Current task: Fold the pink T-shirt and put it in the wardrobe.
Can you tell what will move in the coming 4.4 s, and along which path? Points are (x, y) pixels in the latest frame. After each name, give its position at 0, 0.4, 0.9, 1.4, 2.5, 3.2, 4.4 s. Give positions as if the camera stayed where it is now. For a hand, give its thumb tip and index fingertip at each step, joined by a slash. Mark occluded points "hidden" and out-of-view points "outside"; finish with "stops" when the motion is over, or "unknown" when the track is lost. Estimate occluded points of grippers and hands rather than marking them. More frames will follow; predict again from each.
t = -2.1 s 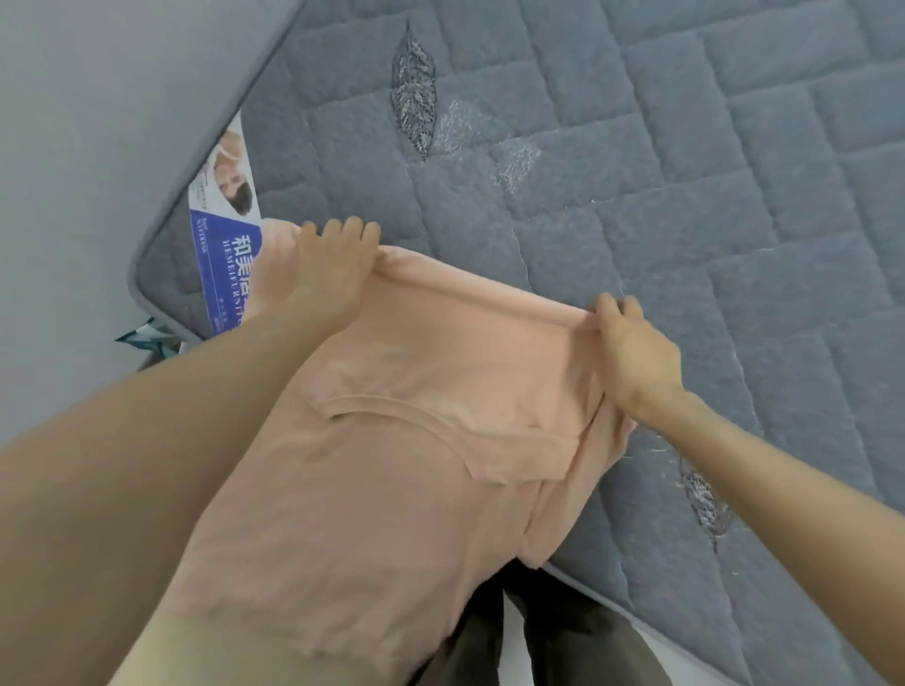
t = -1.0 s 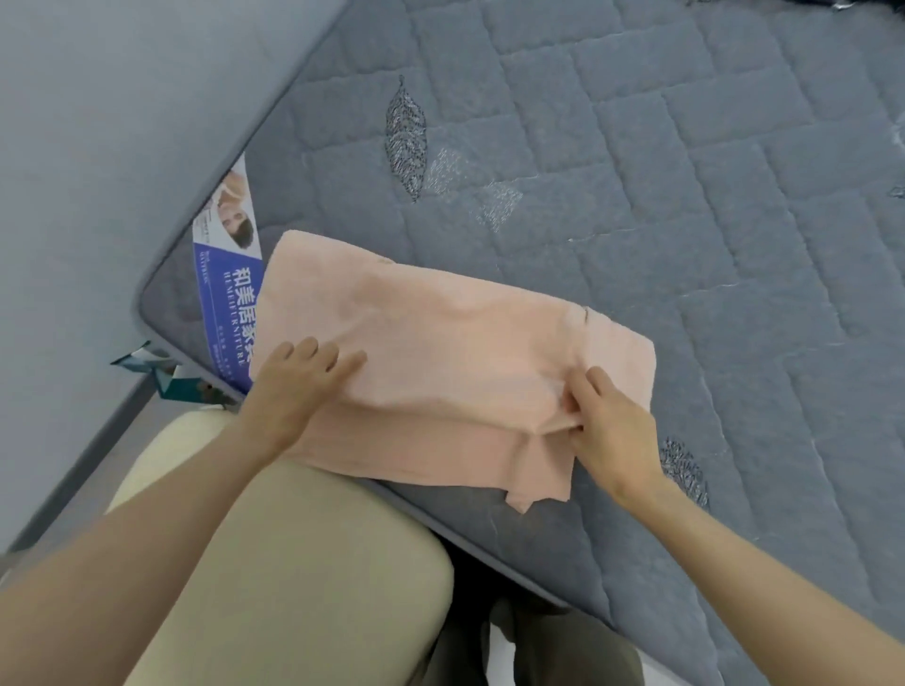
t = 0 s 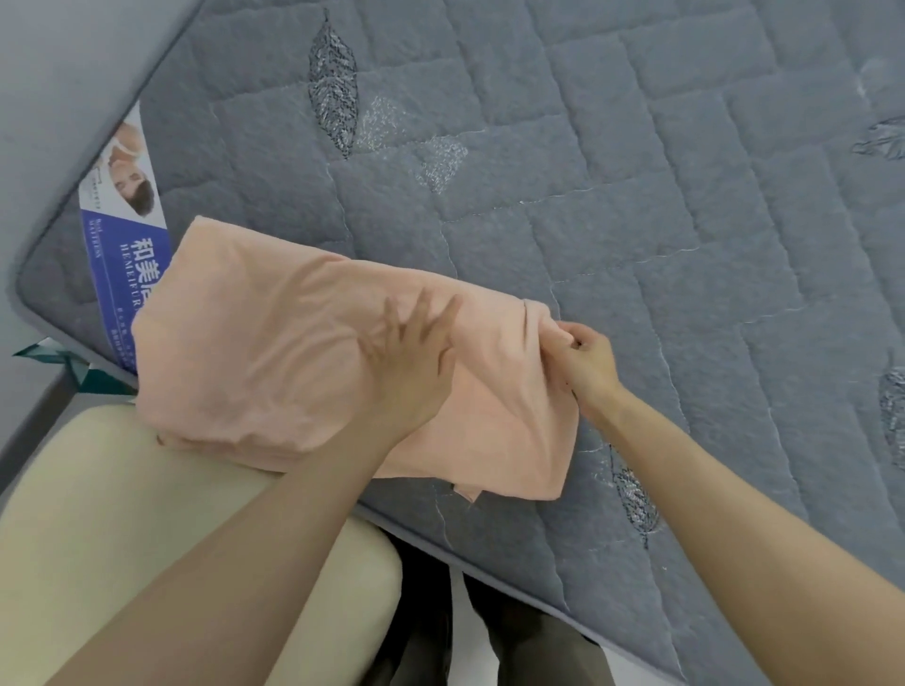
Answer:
pink T-shirt: (353, 361) (383, 359) (384, 360) (392, 371) (372, 367) (318, 383) (316, 367)
left hand: (447, 348)/(454, 296) (452, 344)/(452, 296) (453, 399)/(453, 352) (489, 441)/(489, 391) (601, 506)/(548, 417) (412, 452)/(425, 446) (433, 497)/(447, 440)
right hand: (539, 330)/(545, 351) (620, 297)/(632, 326) (573, 359)/(564, 353) (591, 416)/(584, 399) (606, 365)/(607, 355) (421, 294)/(432, 319) (482, 284)/(484, 287)

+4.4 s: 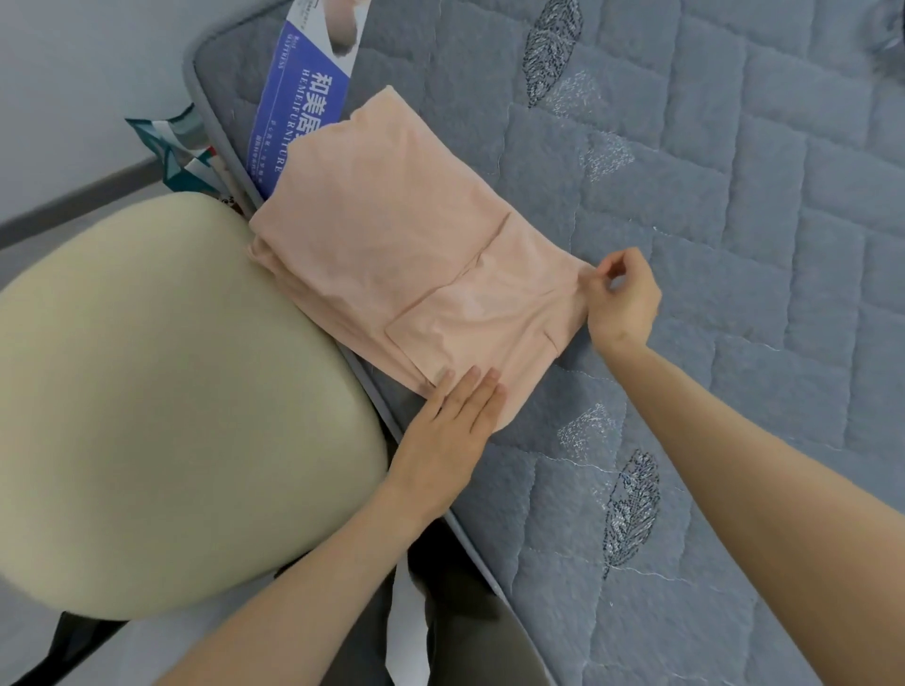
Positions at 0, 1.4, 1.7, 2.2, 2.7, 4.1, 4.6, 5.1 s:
pink T-shirt: (417, 262) (445, 301) (428, 289) (423, 292) (427, 290) (414, 298) (411, 296) (422, 301)
left hand: (462, 425)/(492, 386) (432, 352)/(436, 350) (312, 306)/(288, 282) (362, 284)/(355, 270) (339, 283)/(334, 287) (316, 339)/(296, 341) (389, 364)/(403, 410) (425, 432)/(421, 447)
right hand: (594, 271)/(597, 275) (521, 215)/(553, 221) (462, 242)/(461, 215) (490, 228)/(496, 218) (438, 168)/(445, 172) (426, 184)/(426, 189) (524, 238)/(518, 225) (548, 238)/(544, 243)

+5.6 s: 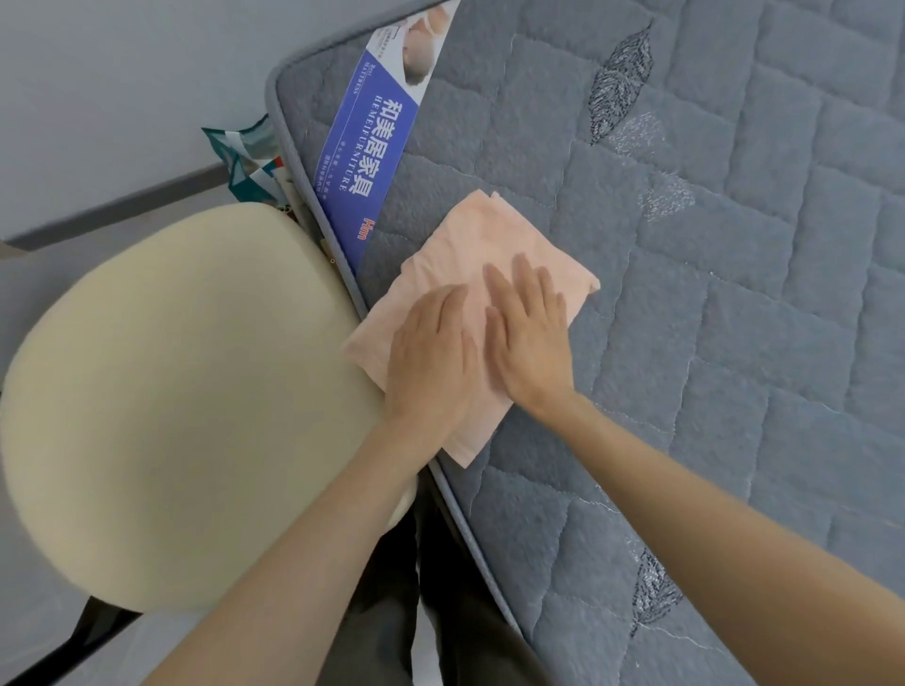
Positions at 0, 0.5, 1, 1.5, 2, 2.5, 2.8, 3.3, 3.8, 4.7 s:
pink T-shirt: (474, 318) (476, 316) (472, 326) (429, 489) outside hidden hidden hidden hidden hidden
left hand: (465, 324)/(465, 290) (440, 274)/(416, 229) (455, 281)/(437, 235) (369, 425)/(312, 360) outside unknown
right hand: (500, 306)/(494, 265) (534, 335)/(578, 303) (503, 322)/(569, 307) (489, 423)/(544, 342) outside unknown

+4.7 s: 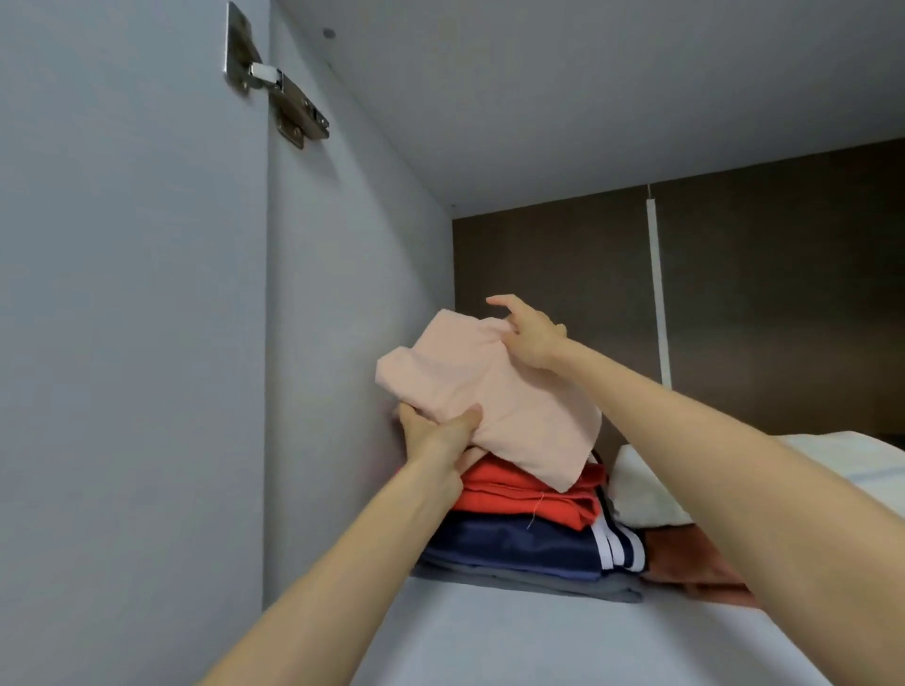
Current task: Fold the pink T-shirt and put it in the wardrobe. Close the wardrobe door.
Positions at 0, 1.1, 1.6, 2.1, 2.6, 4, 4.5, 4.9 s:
pink T-shirt: (495, 393) (472, 461) (502, 479) (493, 630) (493, 630) hidden hidden hidden
plain white wardrobe door: (130, 354) (130, 354) (130, 354) (130, 354) (130, 354) outside outside (475, 656)
left hand: (483, 407)/(430, 390) (433, 445)/(430, 432) (444, 475)/(440, 430) unknown
right hand: (513, 332)/(488, 301) (497, 436)/(488, 456) (567, 507)/(545, 467) unknown

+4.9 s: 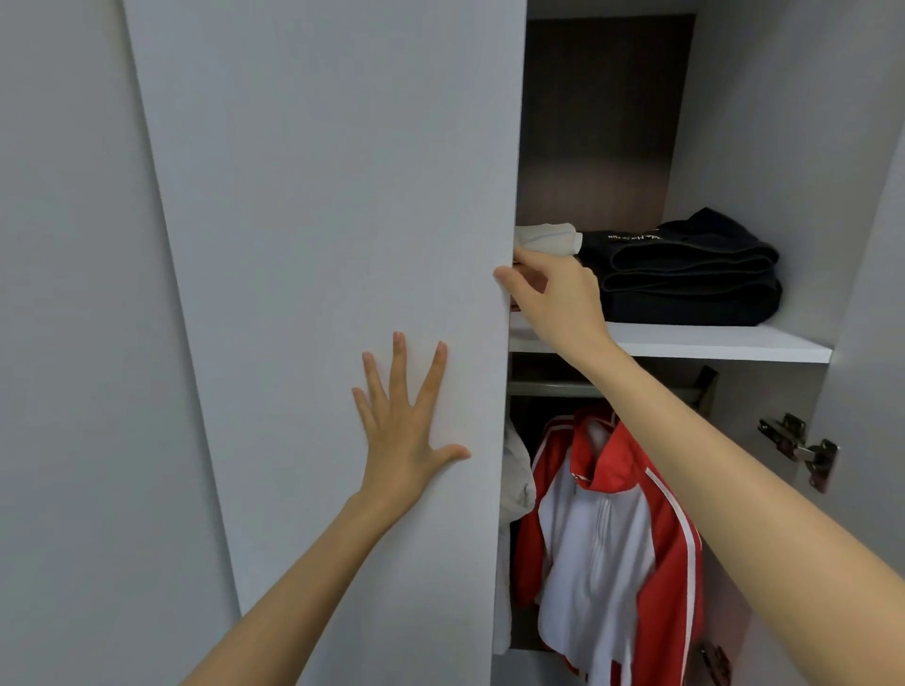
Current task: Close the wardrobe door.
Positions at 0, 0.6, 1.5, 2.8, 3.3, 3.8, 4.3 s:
plain white wardrobe door: (351, 339) (348, 336) (352, 400) stops
white wardrobe door with black handle: (865, 410) (865, 410) (865, 410) outside (772, 500) (686, 411) (686, 376)
left hand: (472, 450)/(434, 344) (478, 427)/(441, 335) (540, 556)/(536, 454) outside outside/(754, 680) (543, 510)/(467, 405) (516, 462)/(457, 376)
right hand: (499, 265)/(492, 265) (504, 263)/(493, 271) (750, 466)/(709, 386) outside (891, 636)/(853, 611) (543, 418)/(537, 411) (516, 380)/(513, 378)

